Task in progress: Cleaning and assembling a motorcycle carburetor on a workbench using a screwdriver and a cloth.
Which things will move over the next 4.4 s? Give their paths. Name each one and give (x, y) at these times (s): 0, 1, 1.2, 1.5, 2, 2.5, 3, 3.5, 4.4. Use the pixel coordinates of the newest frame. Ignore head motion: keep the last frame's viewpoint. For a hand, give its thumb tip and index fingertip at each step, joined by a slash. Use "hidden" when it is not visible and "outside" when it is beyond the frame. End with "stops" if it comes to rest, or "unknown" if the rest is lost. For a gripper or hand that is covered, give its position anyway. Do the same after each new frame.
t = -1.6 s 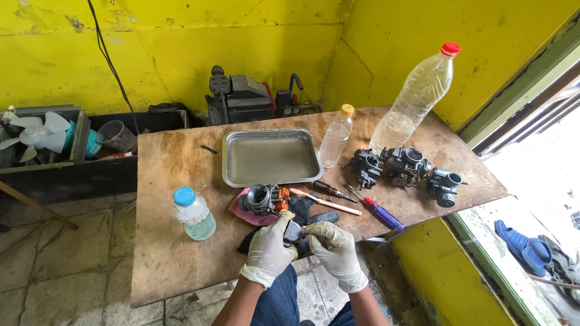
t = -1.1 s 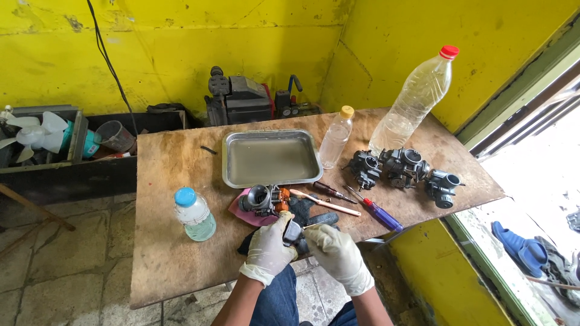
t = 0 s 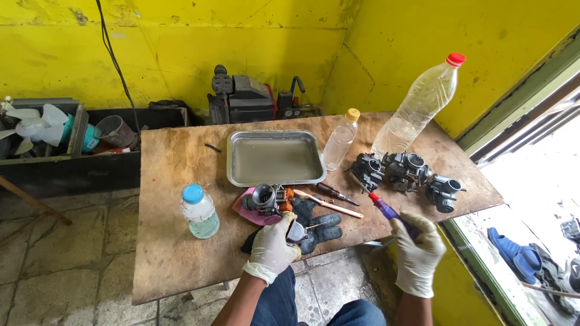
purple-handled screwdriver: (382, 206) (346, 235) (347, 235) (348, 236) (348, 235) (352, 239) (349, 241) (341, 240) (336, 248)
left hand: (293, 249)/(294, 213) (294, 252)/(295, 215) (296, 252)/(295, 214) (299, 250)/(296, 215) (312, 243)/(296, 214) stops
right hand: (393, 221)/(404, 215) (368, 222)/(370, 226) (369, 222)/(369, 226) (370, 224)/(371, 227) (370, 224)/(372, 226) (373, 225)/(375, 230) (368, 227)/(370, 233) (340, 242)/(349, 222) (337, 251)/(350, 235)

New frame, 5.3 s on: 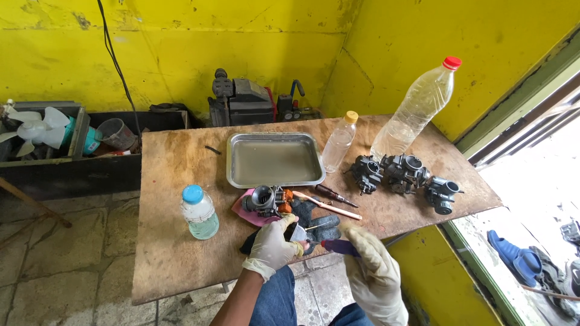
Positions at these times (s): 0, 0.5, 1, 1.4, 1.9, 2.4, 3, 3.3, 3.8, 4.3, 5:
right hand: (346, 253)/(354, 233) (346, 255)/(354, 235) (348, 258)/(360, 233) (336, 250)/(355, 233) (334, 249)/(355, 232) (331, 249)/(352, 235) (335, 248)/(353, 230) (333, 246)/(354, 228) (336, 251)/(353, 221) (344, 253)/(360, 232) (333, 248)/(349, 232)

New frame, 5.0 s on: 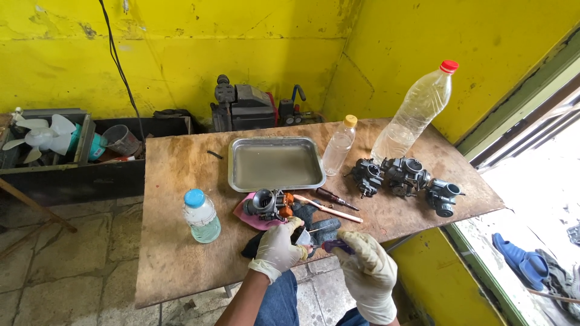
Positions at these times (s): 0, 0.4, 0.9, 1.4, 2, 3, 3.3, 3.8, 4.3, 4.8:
purple-handled screwdriver: (334, 246) (334, 243) (325, 237) (338, 235) (387, 217) (375, 218) (370, 208) stops
left hand: (307, 249)/(304, 225) (305, 250)/(304, 221) (303, 252)/(304, 220) (302, 248)/(306, 231) (302, 251)/(306, 230) (303, 250)/(307, 229) (305, 251)/(307, 221) (306, 246)/(306, 217) (306, 250)/(303, 216) (310, 249)/(297, 215)
right hand: (333, 250)/(349, 234) (343, 251)/(357, 216) (339, 230)/(324, 245) (334, 225)/(342, 246) (379, 215)/(379, 221) (381, 238)/(381, 226) (376, 227)/(375, 206) (311, 257)/(308, 236) (308, 256)/(313, 227) (302, 256)/(304, 227)

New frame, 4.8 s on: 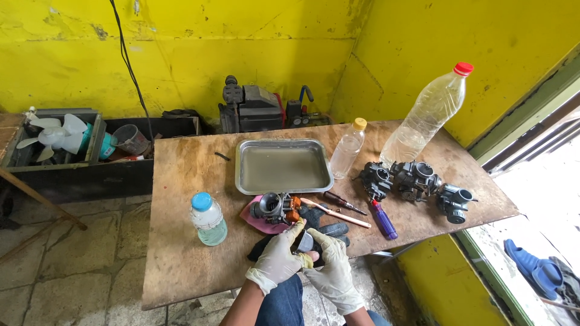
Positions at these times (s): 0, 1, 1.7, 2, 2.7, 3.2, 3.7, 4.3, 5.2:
gray carburetor float bowl: (304, 242) (331, 233) (333, 231) (333, 234) (322, 221) (314, 231) (310, 234) (303, 248) (312, 232)
carburetor body with orange floats: (276, 207) (276, 207) (278, 208) (277, 208) (277, 208) (277, 208) (278, 207) (270, 215) (269, 218)
pink cloth: (259, 222) (259, 222) (272, 223) (271, 224) (272, 226) (274, 227) (275, 226) (279, 209) (281, 211)
left hand: (316, 256)/(304, 220) (291, 242)/(294, 217) (267, 227)/(261, 208) (264, 229)/(252, 210) (271, 232)/(255, 208) (271, 231)/(252, 204) (269, 232)/(259, 202) (277, 236)/(246, 205) (279, 237)/(253, 208)
right hand: (308, 261)/(311, 233) (330, 253)/(346, 227) (347, 244)/(342, 219) (334, 239)/(338, 216) (333, 229)/(336, 202) (332, 232)/(317, 208) (326, 235)/(310, 209) (323, 247)/(301, 219) (332, 244)/(319, 212)

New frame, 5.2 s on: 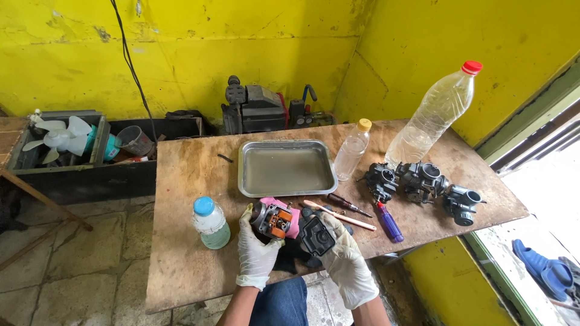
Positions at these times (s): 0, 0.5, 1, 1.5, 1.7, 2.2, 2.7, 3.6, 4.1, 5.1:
gray carburetor float bowl: (316, 235) (315, 226) (321, 227) (319, 230) (320, 230) (316, 227) (303, 225) (283, 231) (281, 227) (282, 222)
pink cloth: (285, 213) (284, 212) (283, 210) (282, 209) (282, 209) (280, 207) (277, 205) (270, 205) stops
right hand: (336, 248)/(323, 215) (325, 244)/(324, 212) (329, 245)/(327, 213) (335, 224)/(329, 213) (336, 227)/(331, 210) (329, 229)/(322, 214) (301, 244)/(311, 222) (286, 245)/(287, 240) (284, 240)/(283, 232) (281, 243)/(282, 228)

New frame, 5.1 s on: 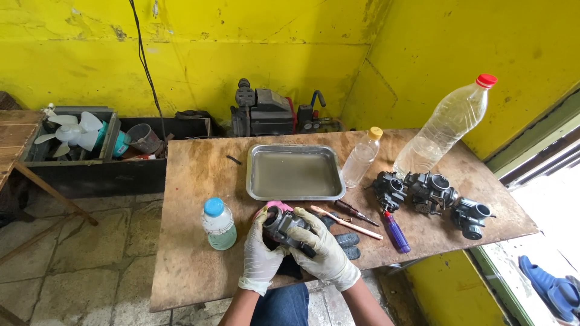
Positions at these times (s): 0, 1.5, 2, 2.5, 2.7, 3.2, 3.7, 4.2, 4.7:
thin brass screw: hidden hidden hidden (328, 246) (328, 246) (326, 246) (319, 246) (300, 232) (298, 232)
left hand: (288, 241)/(272, 211) (278, 236)/(261, 206) (271, 227)/(270, 204) (272, 229)/(273, 216) (272, 228)/(273, 214) (273, 229)/(273, 214) (274, 229)/(274, 214) (274, 230)/(275, 215) (275, 229)/(275, 210)
right hand: (288, 248)/(290, 232) (284, 236)/(293, 200) (286, 245)/(313, 200) (313, 235)/(319, 206) (351, 222)/(346, 213) (322, 240)/(339, 245) (319, 243)/(322, 233) (300, 238)/(300, 235) (306, 242)/(298, 234)

